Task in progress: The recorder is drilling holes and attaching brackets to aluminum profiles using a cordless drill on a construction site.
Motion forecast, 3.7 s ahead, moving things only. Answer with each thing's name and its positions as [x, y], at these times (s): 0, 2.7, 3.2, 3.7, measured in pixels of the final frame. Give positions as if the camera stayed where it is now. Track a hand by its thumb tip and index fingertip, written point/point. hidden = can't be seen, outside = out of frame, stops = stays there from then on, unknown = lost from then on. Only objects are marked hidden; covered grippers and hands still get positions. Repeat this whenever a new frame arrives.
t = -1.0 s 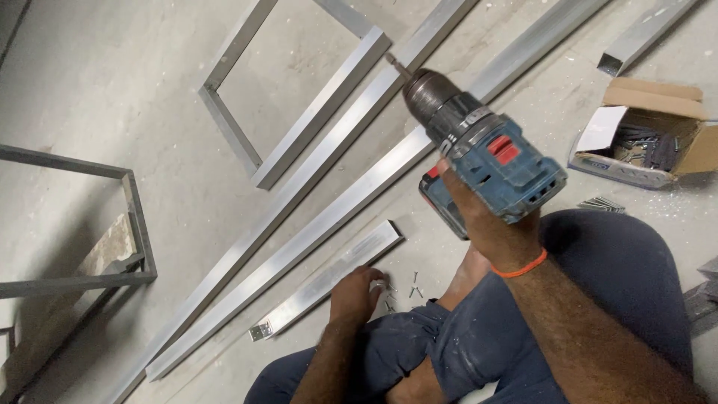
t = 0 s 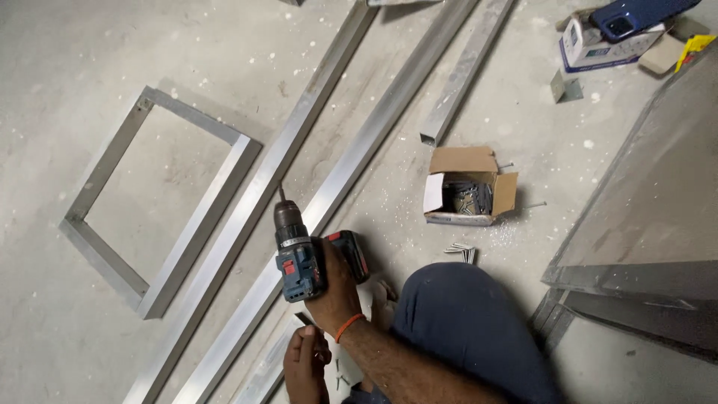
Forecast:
blue cordless drill: [305, 260] [284, 293] stops
small metal angle bracket: [304, 320] hidden hidden [285, 389]
right hand: [298, 282]/[305, 245] [382, 158]/[394, 154] unknown

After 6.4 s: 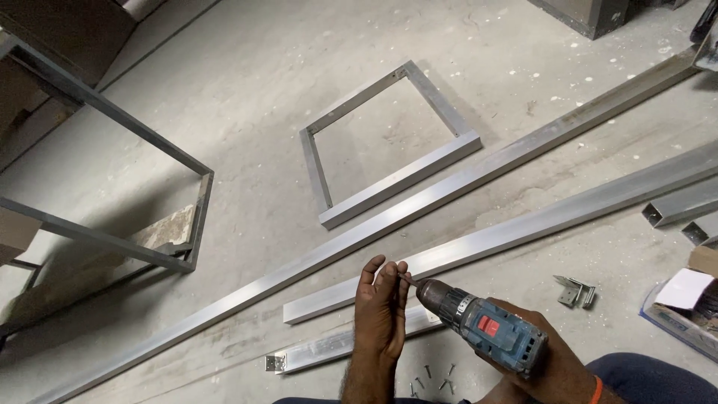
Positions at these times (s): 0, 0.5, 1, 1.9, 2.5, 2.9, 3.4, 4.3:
blue cordless drill: [491, 329] [498, 325] [531, 319] [563, 307] [563, 310] [546, 315] [540, 317] [530, 315]
small silver screw: [405, 277] [407, 278] [411, 261] [459, 207] [452, 215] [440, 225] [437, 228] [429, 243]
left hand: [390, 268]/[384, 259] [389, 266]/[387, 253] [363, 261]/[393, 251] [438, 321]/[431, 306] stops
right hand: [478, 350]/[472, 308] [488, 351]/[485, 306] [503, 351]/[492, 329] [524, 318]/[527, 320] [517, 327]/[516, 313] [518, 327]/[520, 311] [526, 331]/[532, 311] [516, 327]/[521, 300]

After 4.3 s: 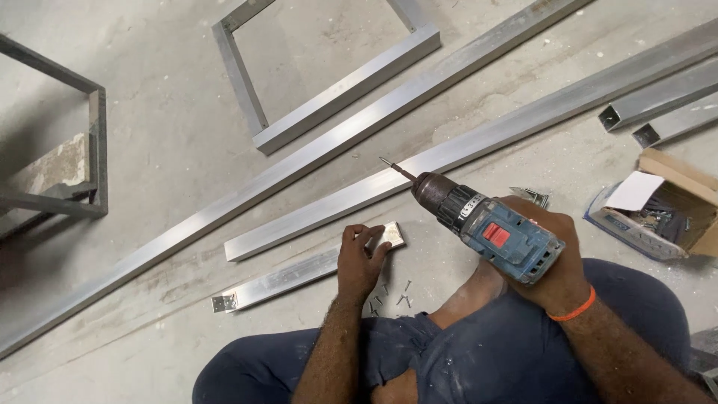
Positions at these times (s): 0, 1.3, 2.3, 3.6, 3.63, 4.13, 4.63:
blue cordless drill: [494, 232] [382, 211] [380, 211] [369, 219] stops
small metal angle bracket: [392, 235] [361, 245] stops
small silver screw: [385, 160] [355, 239] [355, 240] [350, 240] stops
left hand: [390, 244]/[381, 228] [364, 253]/[359, 241] [359, 252]/[358, 243] [361, 251]/[360, 239] stops
right hand: [480, 247]/[486, 218] [389, 237]/[411, 227] [386, 235]/[406, 226] [378, 236]/[393, 229] [378, 236]/[392, 228] stops

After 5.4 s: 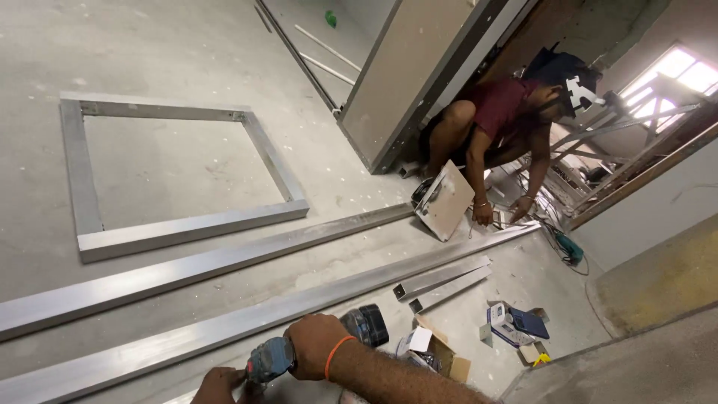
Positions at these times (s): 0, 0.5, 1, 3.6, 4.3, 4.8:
blue cordless drill: [280, 355] [291, 363] [383, 305] [395, 312] stops
small metal angle bracket: hidden hidden [246, 384] hidden [258, 392] [255, 390]
right hand: [297, 367]/[300, 354] [305, 375]/[305, 357] [368, 312]/[371, 308] [371, 319]/[372, 316] stops

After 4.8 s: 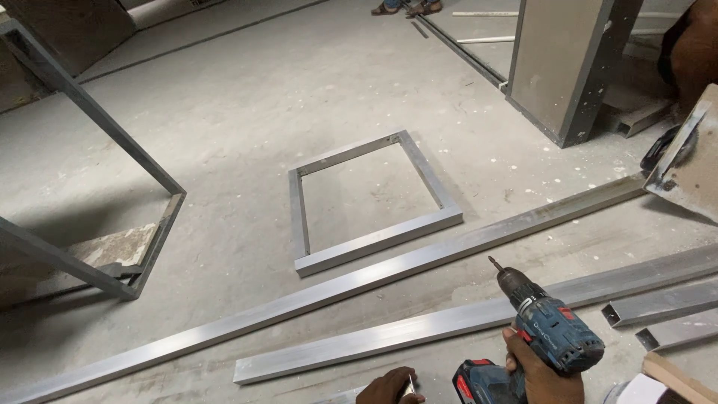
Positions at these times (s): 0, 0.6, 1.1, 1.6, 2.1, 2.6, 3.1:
left hand: [422, 396]/[411, 374] [427, 398]/[416, 368] [429, 395]/[417, 366] [430, 391]/[417, 366] [430, 383]/[412, 362] [423, 379]/[412, 366] [421, 378]/[409, 371]
right hand: [505, 334]/[515, 332] [515, 330]/[527, 324] [521, 330]/[532, 324] [518, 329]/[530, 321] [513, 330]/[522, 324] stops

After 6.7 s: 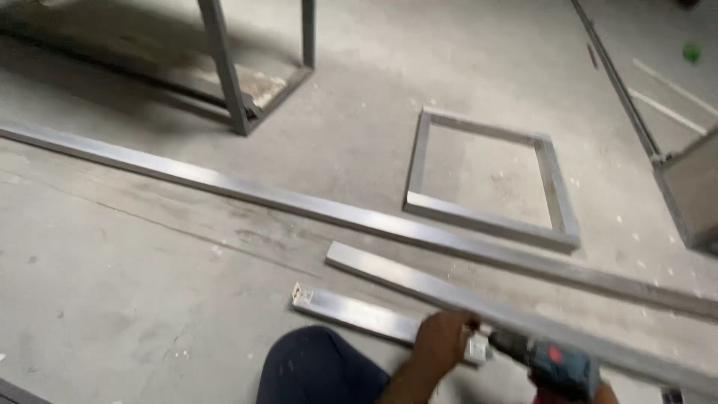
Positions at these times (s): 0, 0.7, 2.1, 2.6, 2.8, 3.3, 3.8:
left hand: [470, 332]/[476, 323] [463, 365]/[488, 342] [466, 366]/[485, 337] stops

